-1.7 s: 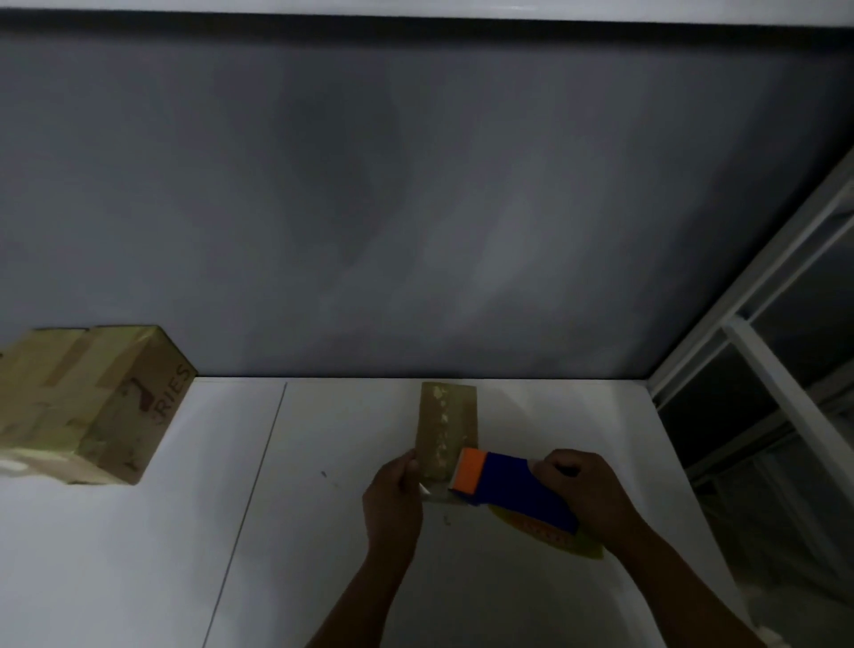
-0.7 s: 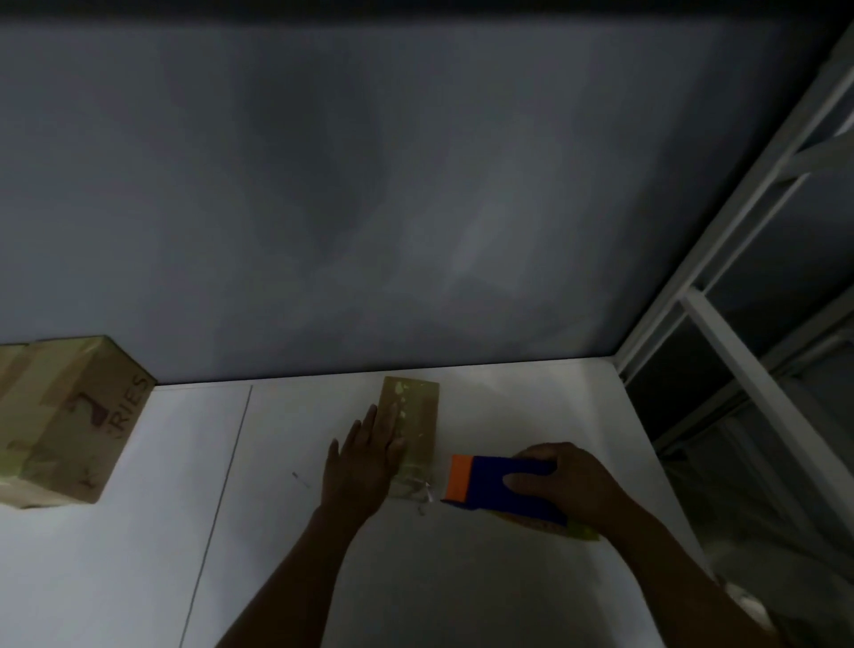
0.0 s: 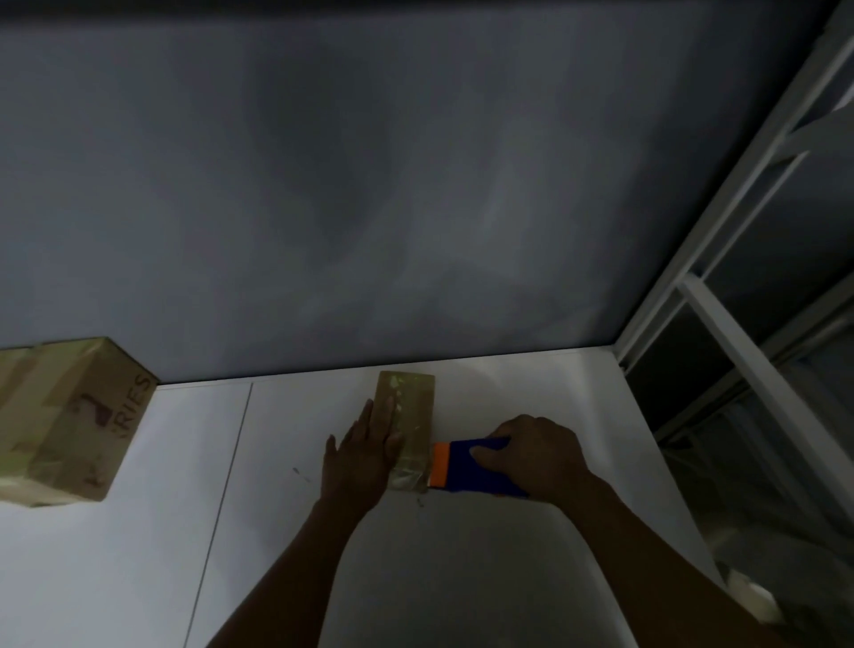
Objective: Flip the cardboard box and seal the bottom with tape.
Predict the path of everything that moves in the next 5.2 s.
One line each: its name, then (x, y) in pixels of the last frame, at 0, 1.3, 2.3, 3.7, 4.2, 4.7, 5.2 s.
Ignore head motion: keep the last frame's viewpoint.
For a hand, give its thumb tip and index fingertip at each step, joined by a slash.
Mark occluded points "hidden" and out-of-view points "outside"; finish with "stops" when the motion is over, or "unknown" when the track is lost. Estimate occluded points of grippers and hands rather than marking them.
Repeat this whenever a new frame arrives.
blue and orange tape dispenser: (488, 466) (523, 459) stops
small speckled cardboard box: (404, 429) (391, 444) (393, 443) (387, 434) (389, 434) (381, 450) (388, 457)
left hand: (400, 432)/(384, 395) (389, 448)/(377, 412) (370, 478)/(350, 448) (366, 486)/(358, 466) (370, 481)/(371, 448) (390, 482)/(376, 427) (381, 462)/(360, 430)
right hand: (469, 446)/(485, 440) (481, 475)/(493, 423) (420, 495)/(430, 462) (404, 491)/(399, 442) (418, 472)/(408, 453) (401, 507)/(410, 456) (431, 455)/(428, 431)

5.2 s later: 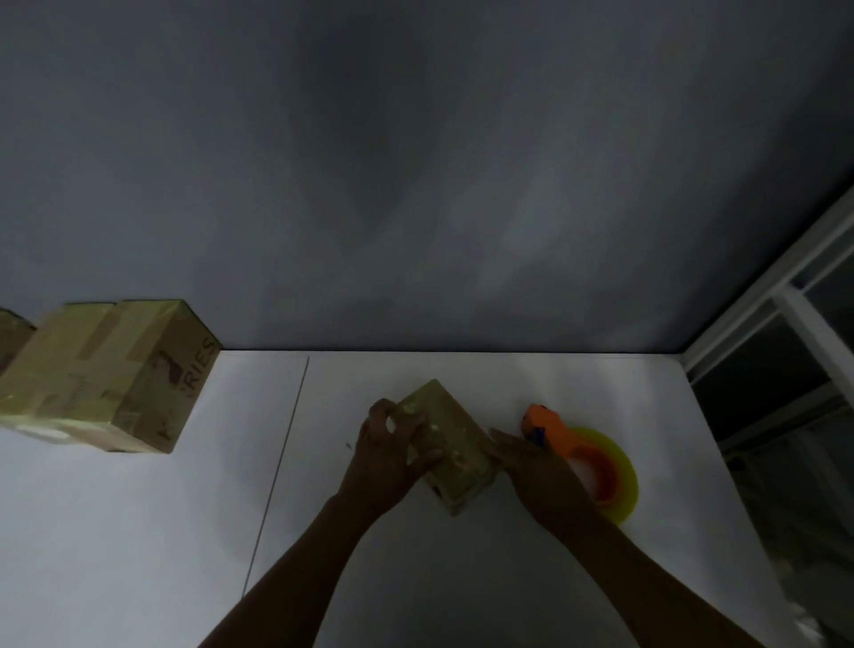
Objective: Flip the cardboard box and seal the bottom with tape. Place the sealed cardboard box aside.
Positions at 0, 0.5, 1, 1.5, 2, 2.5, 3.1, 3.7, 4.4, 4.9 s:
small speckled cardboard box: (448, 445) (443, 459) (383, 467) (136, 553) outside outside outside (16, 391) (23, 360) (23, 360)
narrow cardboard box: (12, 337) (12, 337) (12, 337) (12, 337) (12, 337) (12, 337) (12, 337) (12, 337) (12, 337) (14, 366)
left hand: (443, 448)/(420, 415) (420, 447)/(394, 437) (335, 475)/(331, 455) (14, 597)/outside outside outside outside outside outside outside
right hand: (494, 447)/(489, 423) (456, 476)/(489, 430) (416, 465)/(424, 435) (153, 530)/(193, 484) outside outside outside outside/(8, 399) outside outside

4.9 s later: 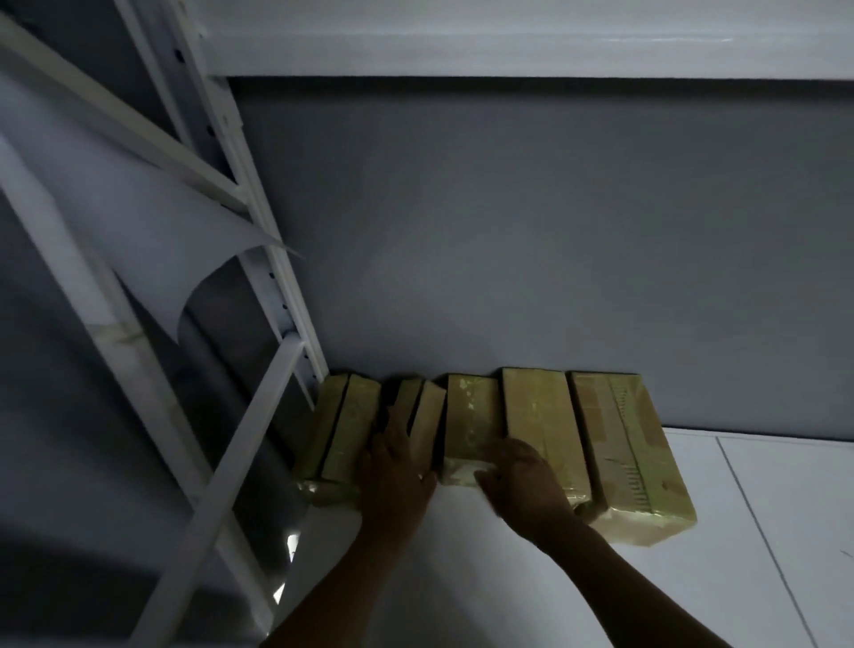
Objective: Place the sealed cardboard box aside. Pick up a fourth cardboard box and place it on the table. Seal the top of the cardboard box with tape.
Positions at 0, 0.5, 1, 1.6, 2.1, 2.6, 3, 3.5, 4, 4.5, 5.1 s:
narrow cardboard box: (415, 428) (394, 502) outside outside outside outside outside outside outside outside outside
left hand: (443, 469)/(394, 415) (389, 557)/(356, 476) outside outside outside outside outside outside outside outside outside
right hand: (475, 468)/(477, 444) (442, 461)/(465, 425) outside outside outside outside outside outside outside outside outside

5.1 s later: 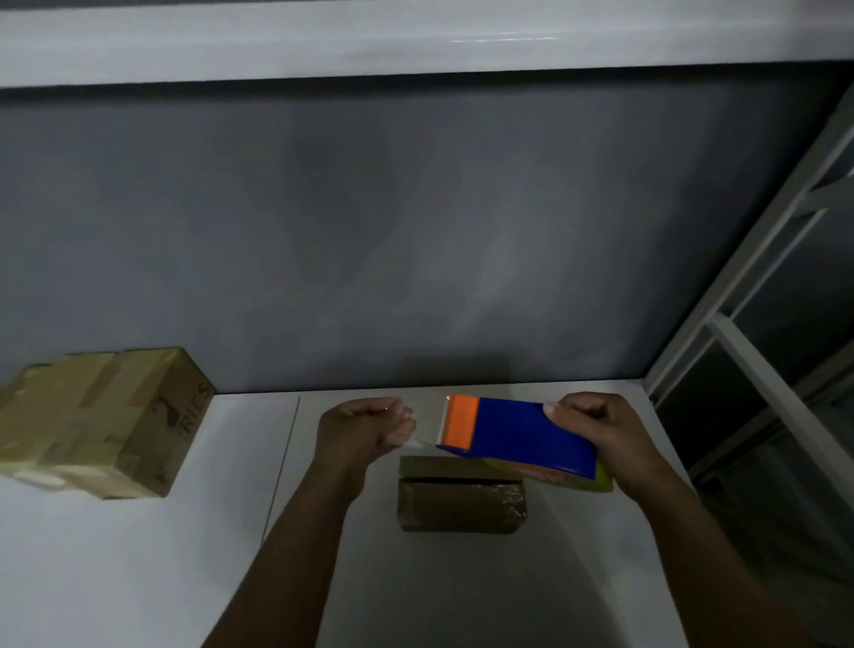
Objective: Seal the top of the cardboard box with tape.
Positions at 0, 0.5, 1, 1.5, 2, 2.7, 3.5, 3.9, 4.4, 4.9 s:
blue and orange tape dispenser: (523, 437) (530, 461) (506, 467) (493, 469) (497, 466) (483, 466) (499, 478) (520, 491) (519, 495) (527, 507)
narrow cardboard box: (462, 496) (462, 496) (462, 496) (462, 496) (454, 498) (461, 498) (428, 502) (424, 500) (428, 496) (425, 487)
left hand: (402, 411)/(397, 401) (387, 449)/(385, 450) (383, 460)/(382, 468) (385, 480)/(386, 485) (390, 485)/(387, 470) (445, 516)/(424, 442) (406, 517)/(402, 445) (399, 509)/(402, 443) (423, 509)/(414, 459) (447, 477)/(450, 451)
right hand: (544, 404)/(542, 432) (527, 434)/(535, 450) (493, 440)/(512, 454) (479, 437)/(503, 451) (478, 437)/(499, 449) (489, 506)/(473, 424) (521, 535)/(497, 435) (530, 533)/(520, 472) (521, 533)/(520, 452) (529, 544)/(521, 471)

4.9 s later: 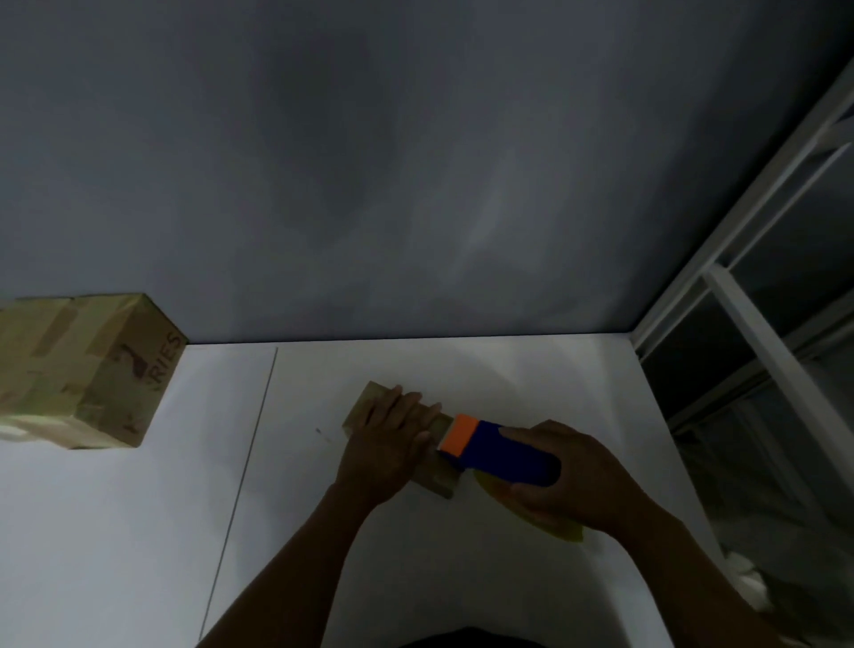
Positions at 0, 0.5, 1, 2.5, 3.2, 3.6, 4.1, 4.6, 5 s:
blue and orange tape dispenser: (507, 458) (544, 472) (505, 471) (459, 465) (515, 394) (536, 423) stops
narrow cardboard box: (404, 438) (413, 440) (395, 436) (359, 417) (356, 425) (363, 439) stops
left hand: (426, 429)/(431, 403) (422, 425)/(428, 402) (426, 432)/(398, 406) (401, 426)/(385, 385) (405, 425)/(382, 399) (401, 429)/(382, 402) stops
right hand: (506, 493)/(502, 422) (546, 506)/(538, 437) (518, 513)/(508, 444) (460, 491)/(458, 434) (505, 409)/(521, 376) (491, 442)/(490, 397) (443, 422)/(448, 410) (436, 426)/(430, 435) (426, 438)/(424, 443)

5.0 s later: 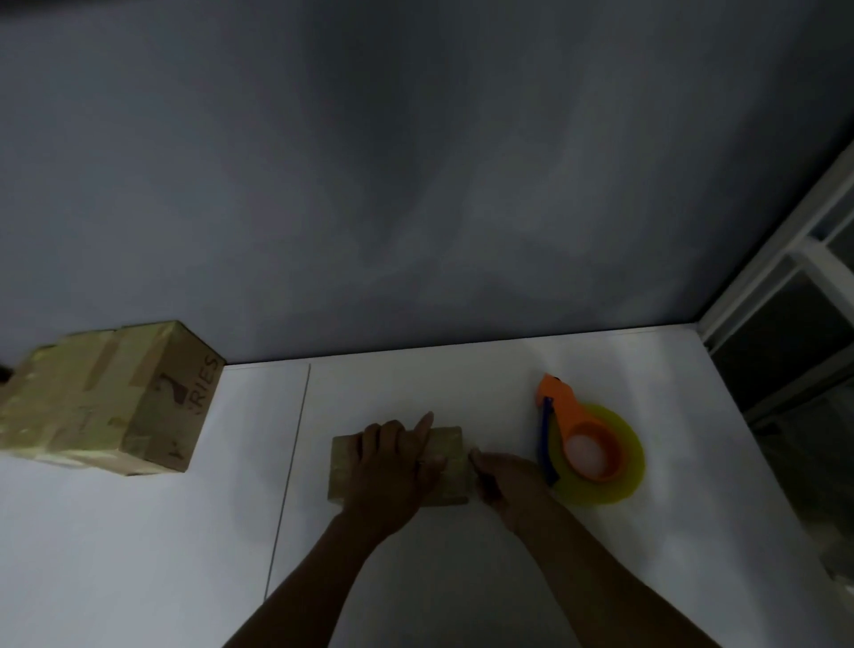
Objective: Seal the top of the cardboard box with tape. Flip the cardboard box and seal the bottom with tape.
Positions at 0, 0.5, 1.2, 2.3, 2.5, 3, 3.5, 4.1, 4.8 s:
blue and orange tape dispenser: (590, 444) (590, 444) (590, 444) (584, 435) (571, 427) (541, 421) (520, 445) (541, 437) (542, 420)
narrow cardboard box: (399, 468) (400, 466) (408, 481) (452, 396) (450, 397) (448, 404) stops
left hand: (437, 453)/(420, 417) (433, 449)/(419, 421) (385, 488)/(395, 463) (445, 438)/(425, 383) (445, 419)/(425, 375) (440, 341)/(475, 359) (427, 387)/(429, 389) (406, 424)/(401, 415) (409, 420)/(411, 431)
right hand: (468, 458)/(466, 463) (474, 464)/(477, 437) (447, 430)/(457, 448) (553, 465)/(569, 431) (562, 435)/(567, 421) (603, 381)/(576, 408) (556, 423)/(560, 439) (540, 406)/(562, 423) (538, 389)/(556, 405)

